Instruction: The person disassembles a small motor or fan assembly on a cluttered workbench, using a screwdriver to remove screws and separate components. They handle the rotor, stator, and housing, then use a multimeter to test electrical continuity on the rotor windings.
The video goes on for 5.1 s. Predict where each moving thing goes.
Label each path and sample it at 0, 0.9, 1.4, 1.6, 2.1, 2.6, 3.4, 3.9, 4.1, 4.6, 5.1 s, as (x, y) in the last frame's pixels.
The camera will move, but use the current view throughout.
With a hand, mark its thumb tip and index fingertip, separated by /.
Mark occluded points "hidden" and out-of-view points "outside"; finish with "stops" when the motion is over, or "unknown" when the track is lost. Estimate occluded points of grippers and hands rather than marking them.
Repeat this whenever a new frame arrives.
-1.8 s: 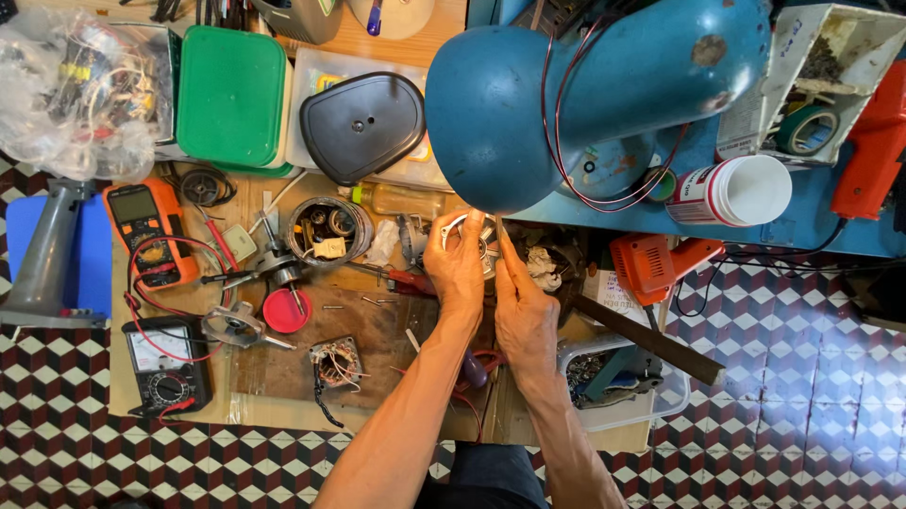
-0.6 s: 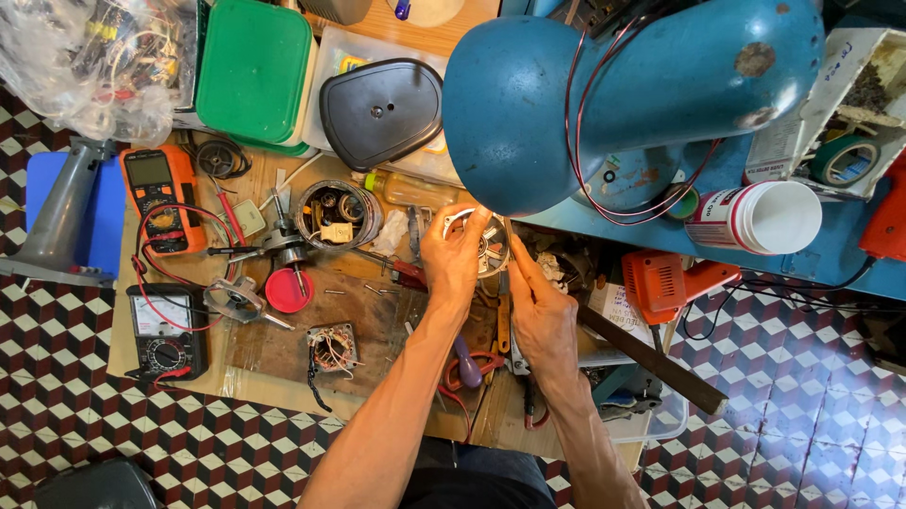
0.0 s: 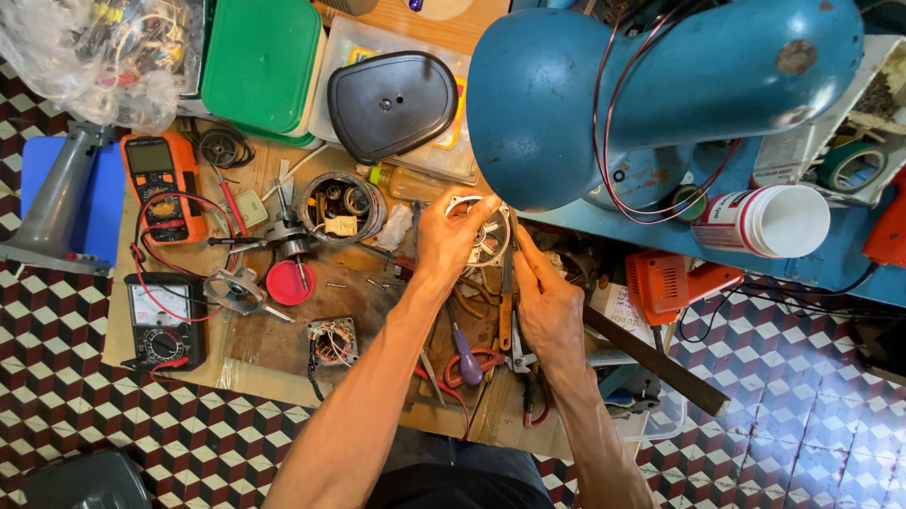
round silver motor end housing: (478, 232) (474, 210) (472, 212) (474, 210) (474, 212) (477, 220) (493, 238) (497, 238) (511, 246) stops
left hand: (496, 199)/(490, 197) (494, 181)/(492, 169) (497, 178)/(499, 160) (496, 180)/(501, 159) (489, 174)/(495, 160) (483, 185)/(484, 185) (479, 209)/(480, 208) (480, 210)/(482, 206) (499, 215)/(496, 226) (491, 221)/(495, 225) (500, 208)/(497, 214)
right hand: (518, 243)/(519, 207) (517, 223)/(521, 198) (519, 223)/(518, 212) (524, 231)/(523, 209) (514, 225)/(519, 199) (508, 231)/(512, 204) (523, 254)/(533, 228) (519, 259)/(527, 228) (517, 264)/(525, 232) (517, 271)/(526, 237) (525, 263)/(531, 229)

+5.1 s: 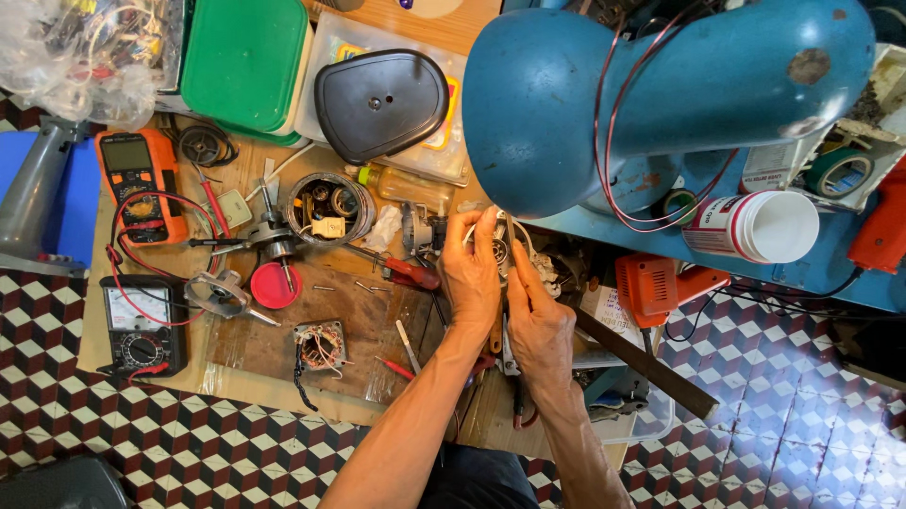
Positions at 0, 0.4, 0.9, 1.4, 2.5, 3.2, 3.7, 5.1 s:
round silver motor end housing: (500, 247) (496, 245) (492, 247) (493, 243) (474, 234) stops
slim metal hand file: (511, 238) (512, 226) (509, 225) (511, 215) (512, 215) (507, 228) (508, 224) (507, 233)
left hand: (490, 212)/(487, 217) (493, 206)/(484, 217) (494, 205)/(483, 215) (496, 202)/(487, 212) (470, 192)/(471, 206) (483, 200)/(468, 204) (483, 209)/(475, 212) (484, 208)/(471, 206)

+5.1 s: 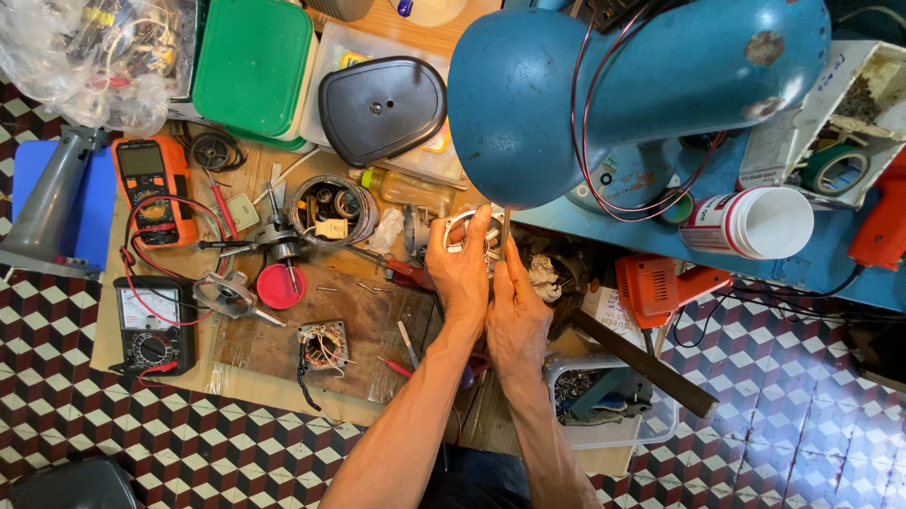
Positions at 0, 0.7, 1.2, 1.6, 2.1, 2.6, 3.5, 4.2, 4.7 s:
round silver motor end housing: (477, 239) (467, 231) (467, 221) (468, 213) (467, 216) (465, 215) (466, 207) stops
slim metal hand file: (507, 235) (503, 225) (503, 216) (504, 211) hidden hidden (510, 226) (512, 231) (507, 237)
left hand: (484, 210)/(473, 209) (482, 202)/(471, 201) (488, 195)/(479, 195) (482, 181)/(483, 181) (479, 172)/(475, 164) (479, 171)/(479, 164) (472, 160)/(470, 154) (482, 163)/(468, 148) (469, 153)/(464, 138)

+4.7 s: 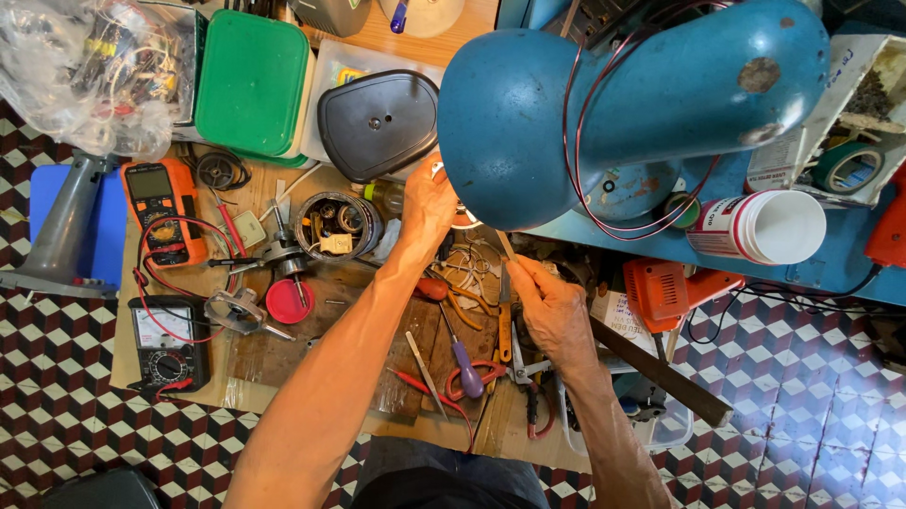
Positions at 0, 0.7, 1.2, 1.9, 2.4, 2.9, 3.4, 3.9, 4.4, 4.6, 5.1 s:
left hand: (468, 165)/(463, 149) (483, 158)/(483, 147) (485, 165)/(483, 153) (481, 169)/(482, 160) (478, 165)/(472, 156) (460, 161)/(460, 154) (446, 176)/(446, 174) (463, 170)/(463, 163) (453, 169)/(455, 163) (446, 174)/(451, 175) (435, 186)/(446, 180)
right hand: (516, 271)/(516, 257) (513, 261)/(500, 260) (512, 253)/(498, 257) (512, 261)/(498, 264) (504, 257)/(490, 263) (498, 262)/(483, 263) (497, 261)/(480, 262) (505, 254)/(495, 254) (502, 262)/(486, 266) (499, 253)/(483, 258) (497, 257)/(478, 266)

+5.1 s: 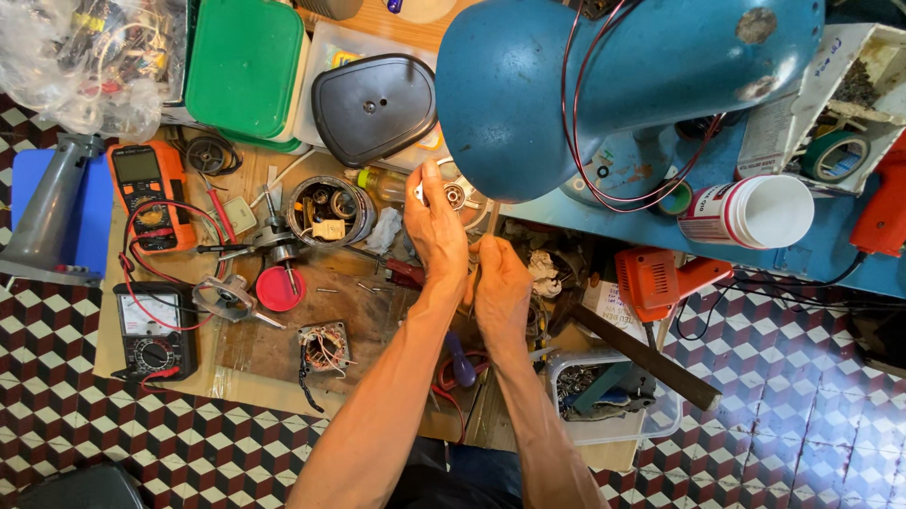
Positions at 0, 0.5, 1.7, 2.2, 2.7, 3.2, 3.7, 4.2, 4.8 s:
round silver motor end housing: (456, 195) (453, 208) (479, 236) (457, 289) (407, 336) (398, 319) (415, 295) (419, 283) (421, 285)
slim metal hand file: (494, 223) (490, 219) (568, 281) (555, 315) (533, 404) (515, 422) (515, 386) (515, 368) (503, 367)
left hand: (428, 167)/(438, 163) (432, 196)/(431, 177) (469, 212)/(472, 202) (408, 268)/(435, 249) (354, 307)/(409, 291) (339, 271)/(411, 276) (363, 253)/(423, 249) (375, 247)/(424, 244) (380, 248)/(435, 250)
right hand: (489, 239)/(470, 250) (485, 233)/(470, 254) (562, 306)/(544, 310) (556, 338)/(531, 339) (531, 421)/(507, 407) (513, 443)/(486, 428) (515, 406)/(492, 395) (514, 387)/(489, 379) (504, 381)/(479, 373)

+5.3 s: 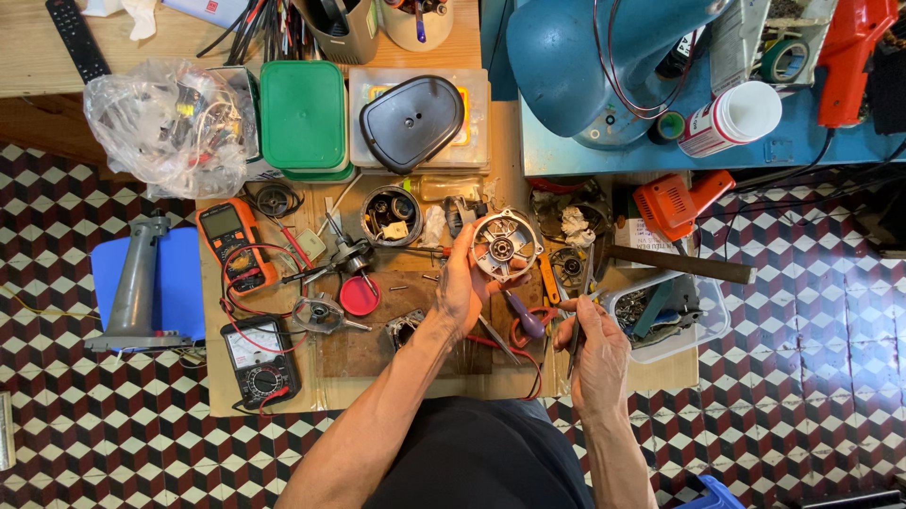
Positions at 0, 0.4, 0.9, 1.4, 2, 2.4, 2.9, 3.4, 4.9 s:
round silver motor end housing: (503, 246) (506, 247) (513, 209) (523, 210) (516, 203) (505, 184) (493, 175) (493, 180) (498, 188)
slim metal hand file: (585, 291) (587, 291) (570, 216) (572, 201) (566, 192) (558, 192) (545, 191) (543, 186) (562, 187)
left hand: (466, 223)/(504, 218) (472, 227)/(505, 216) (499, 186)/(503, 185) (515, 182)/(510, 184) (519, 177)/(504, 182) (511, 151)/(499, 166) (530, 107)/(525, 109) (500, 126)/(489, 137) (486, 140)/(478, 152)
right hand: (588, 303)/(565, 306) (590, 302)/(566, 304) (575, 241)/(564, 228) (575, 223)/(572, 209) (572, 216)/(564, 201) (569, 213)/(567, 196) (555, 208)/(555, 194) (549, 202)/(550, 191) (558, 196)/(558, 184)

